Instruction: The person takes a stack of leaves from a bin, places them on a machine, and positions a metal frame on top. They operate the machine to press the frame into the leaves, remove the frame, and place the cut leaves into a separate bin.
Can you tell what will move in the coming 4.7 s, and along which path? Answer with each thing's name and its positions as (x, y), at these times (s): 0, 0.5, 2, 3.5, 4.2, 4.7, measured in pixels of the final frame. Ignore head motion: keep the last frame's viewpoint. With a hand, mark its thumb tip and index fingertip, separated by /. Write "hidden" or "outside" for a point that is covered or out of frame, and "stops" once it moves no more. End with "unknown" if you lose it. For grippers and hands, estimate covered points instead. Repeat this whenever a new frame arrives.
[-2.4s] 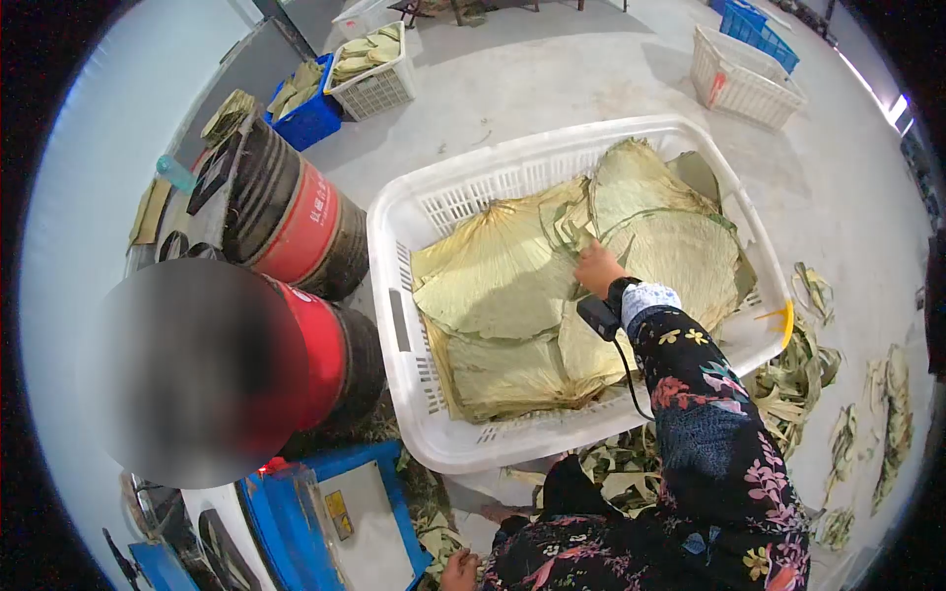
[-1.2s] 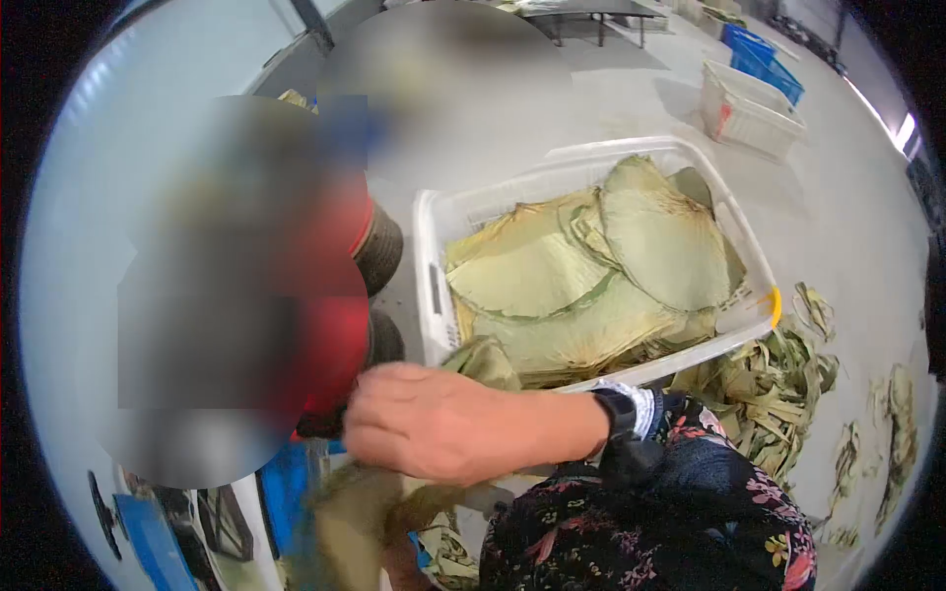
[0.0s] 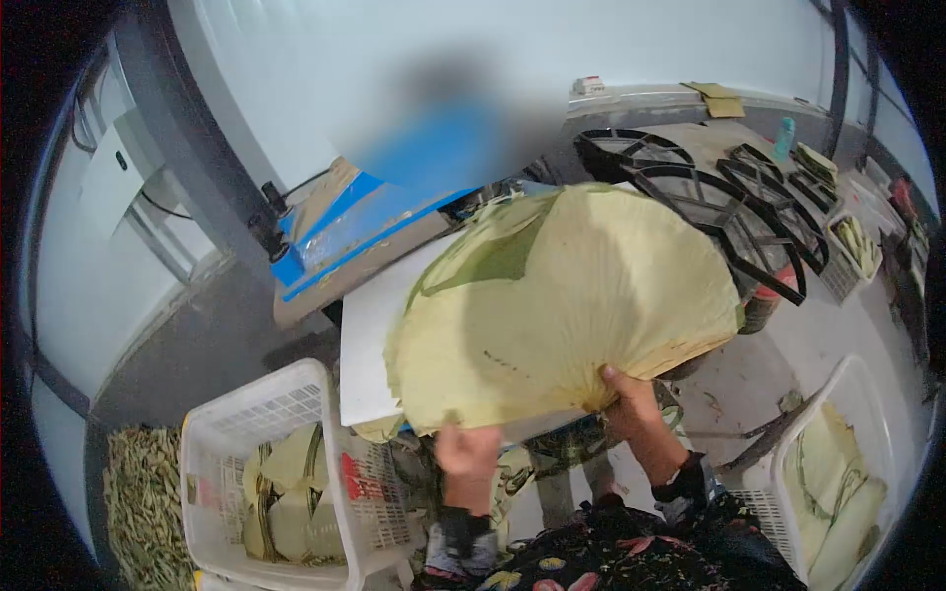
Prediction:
stack of folded leaves with a dark green patch: (562, 307) (499, 258) (480, 289) (468, 304) (478, 306) (475, 297)
small fan-shaped metal cutting frame: hidden hidden (601, 257) (494, 296) stops
left hand: (449, 416)/(463, 380) (397, 373)/(377, 354) (517, 357)/(510, 326) (516, 362)/(506, 342) (519, 363)/(515, 343) (517, 362)/(518, 346)
right hand: (607, 369)/(606, 343) (552, 299)/(548, 277) (603, 267)/(599, 247) (502, 276)/(496, 270) (503, 282)/(492, 275) (505, 284)/(495, 275)

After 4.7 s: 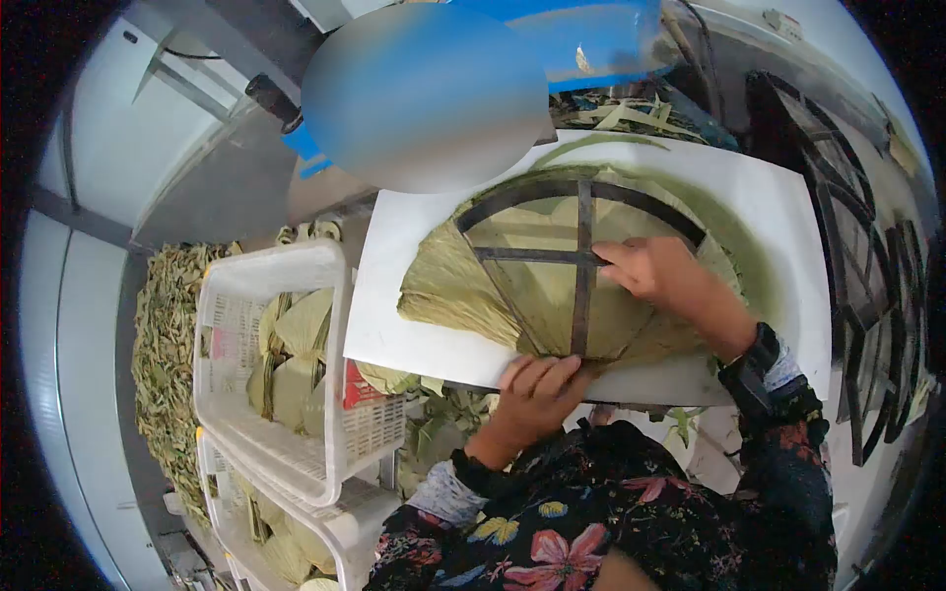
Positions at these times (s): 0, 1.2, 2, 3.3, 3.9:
small fan-shaped metal cutting frame: (582, 266) (573, 257) hidden hidden (637, 293)
blue swing arm of the cutting press: (473, 77) (461, 80) (506, 169) (577, 194) (488, 146)
left hand: (573, 393)/(583, 381) (278, 88)/(274, 91) (207, 167)/(233, 151) (282, 219)/(307, 206) (227, 214)/(236, 182)
right hand: (608, 274)/(600, 250) (572, 388)/(581, 337) (519, 431)/(581, 314) (689, 359)/(632, 368) (689, 292)/(745, 252)

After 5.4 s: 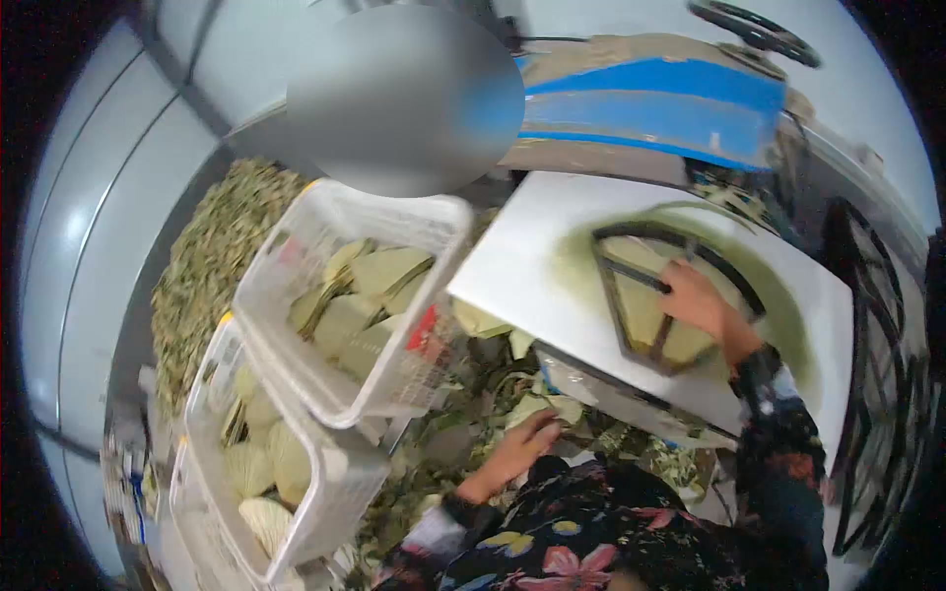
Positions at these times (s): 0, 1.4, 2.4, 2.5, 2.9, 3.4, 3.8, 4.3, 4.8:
small fan-shaped metal cutting frame: (668, 295) (771, 349) stops
left hand: (555, 426)/(554, 412) (494, 437)/(505, 428) outside outside outside outside unknown
right hand: (667, 299)/(666, 281) (596, 479)/(606, 462) outside outside outside unknown

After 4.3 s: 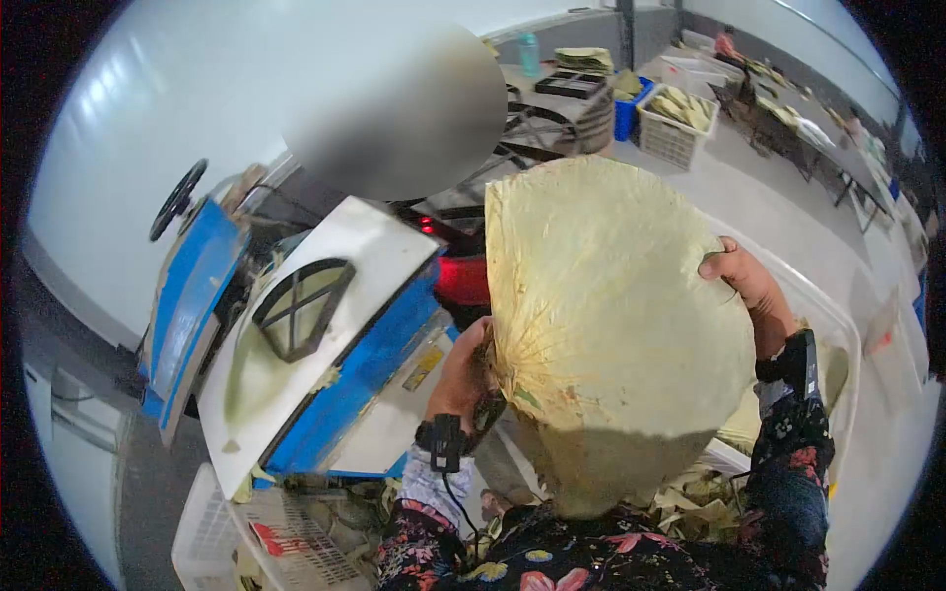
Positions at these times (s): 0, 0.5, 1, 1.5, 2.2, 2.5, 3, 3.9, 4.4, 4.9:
stack of folded pale green leaves: (613, 325) (274, 330) (192, 338) (186, 317) (183, 343) (212, 379) (161, 382) (185, 371) (222, 360) (220, 353)
small fan-shaped metal cutting frame: (303, 307) (303, 307) (303, 307) (303, 307) (303, 307) (303, 307) hidden hidden hidden (313, 283)
left hand: (474, 324)/(506, 320) (314, 402)/(307, 383) (242, 422)/(227, 408) (253, 399)/(241, 388) (232, 400)/(234, 394) (250, 434)/(255, 424) (189, 503)/(188, 485) (199, 445)/(196, 439) (276, 402)/(256, 381) (276, 400)/(261, 378)
right hand: (706, 269)/(679, 252) (362, 268)/(329, 228) (271, 380)/(268, 359) (251, 367)/(255, 346) (258, 403)/(236, 391) (273, 376)/(280, 381) (231, 352)/(241, 339) (241, 376)/(247, 361) (259, 363)/(265, 354) (310, 310)/(300, 293)

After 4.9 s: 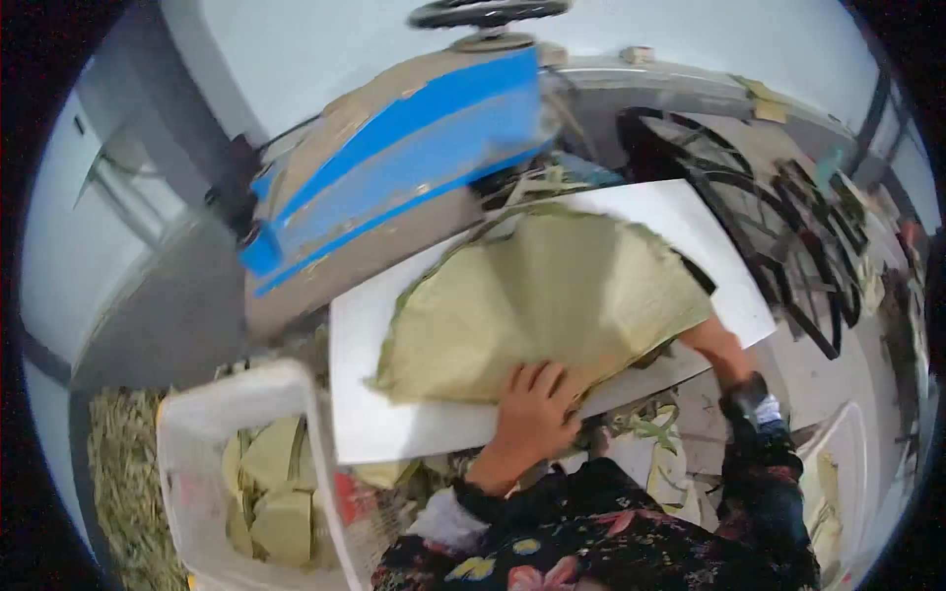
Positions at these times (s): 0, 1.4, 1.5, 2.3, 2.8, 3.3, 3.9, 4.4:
stack of folded pale green leaves: (540, 307) (571, 294) (568, 297) (537, 310) (518, 335) (492, 336) (513, 329) (527, 320)
small fan-shaped metal cutting frame: (689, 293) (810, 212) (808, 211) hidden hidden hidden hidden hidden
large fan-shaped metal cutting frame: (683, 145) (683, 145) (683, 145) (689, 132) (545, 315) (521, 315) (522, 315) (530, 313)
left hand: (574, 413)/(572, 373) (588, 388)/(581, 361) (584, 391)/(577, 363) (582, 403)/(577, 369) (585, 411)/(576, 375) (575, 402)/(575, 379) (571, 417)/(572, 389) (567, 413)/(573, 392)
right hand: (661, 315)/(661, 286) (793, 199)/(797, 191) (769, 173)/(773, 167) (721, 140)/(718, 130) (612, 281)/(604, 263) (574, 289)/(565, 275) (570, 294)/(564, 280) (575, 296)/(570, 288)

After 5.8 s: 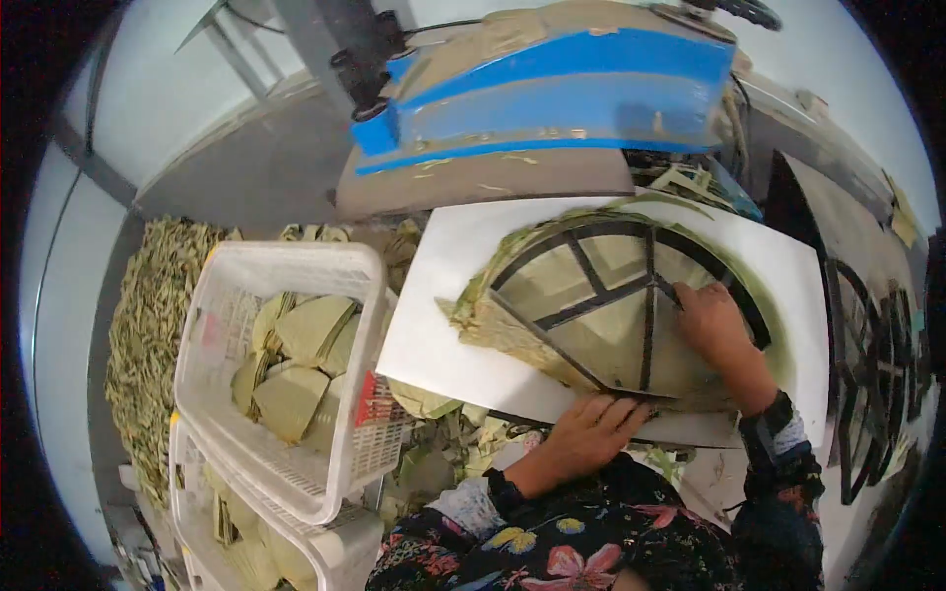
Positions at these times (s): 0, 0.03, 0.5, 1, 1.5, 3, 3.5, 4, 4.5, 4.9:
stack of folded pale green leaves: (603, 310) (604, 309) (611, 312) (626, 320) stops
large fan-shaped metal cutting frame: (628, 303) (627, 302) (631, 305) (662, 303) (669, 308) (673, 309) (697, 319) (702, 326) (724, 329) (700, 327)
blue swing arm of the cutting press: (544, 96) (544, 96) (544, 96) (544, 96) (544, 96) (556, 98) (554, 101) (595, 133) (692, 189) (692, 189)
left hand: (621, 432)/(641, 405) (622, 431)/(640, 404) (620, 439)/(642, 411) (626, 429)/(643, 412) (623, 424)/(639, 414) (363, 76)/(361, 82) (351, 114)/(343, 117) (412, 163)/(375, 158) (709, 409)/(739, 353) (677, 402)/(697, 360)
right hand: (683, 312)/(680, 289) (683, 313)/(681, 289) (686, 306)/(687, 289) (695, 312)/(693, 298) (688, 315)/(688, 309) (649, 422)/(648, 387) (653, 423)/(660, 390) (657, 427)/(665, 392) (732, 445)/(738, 427) (731, 442)/(735, 428)

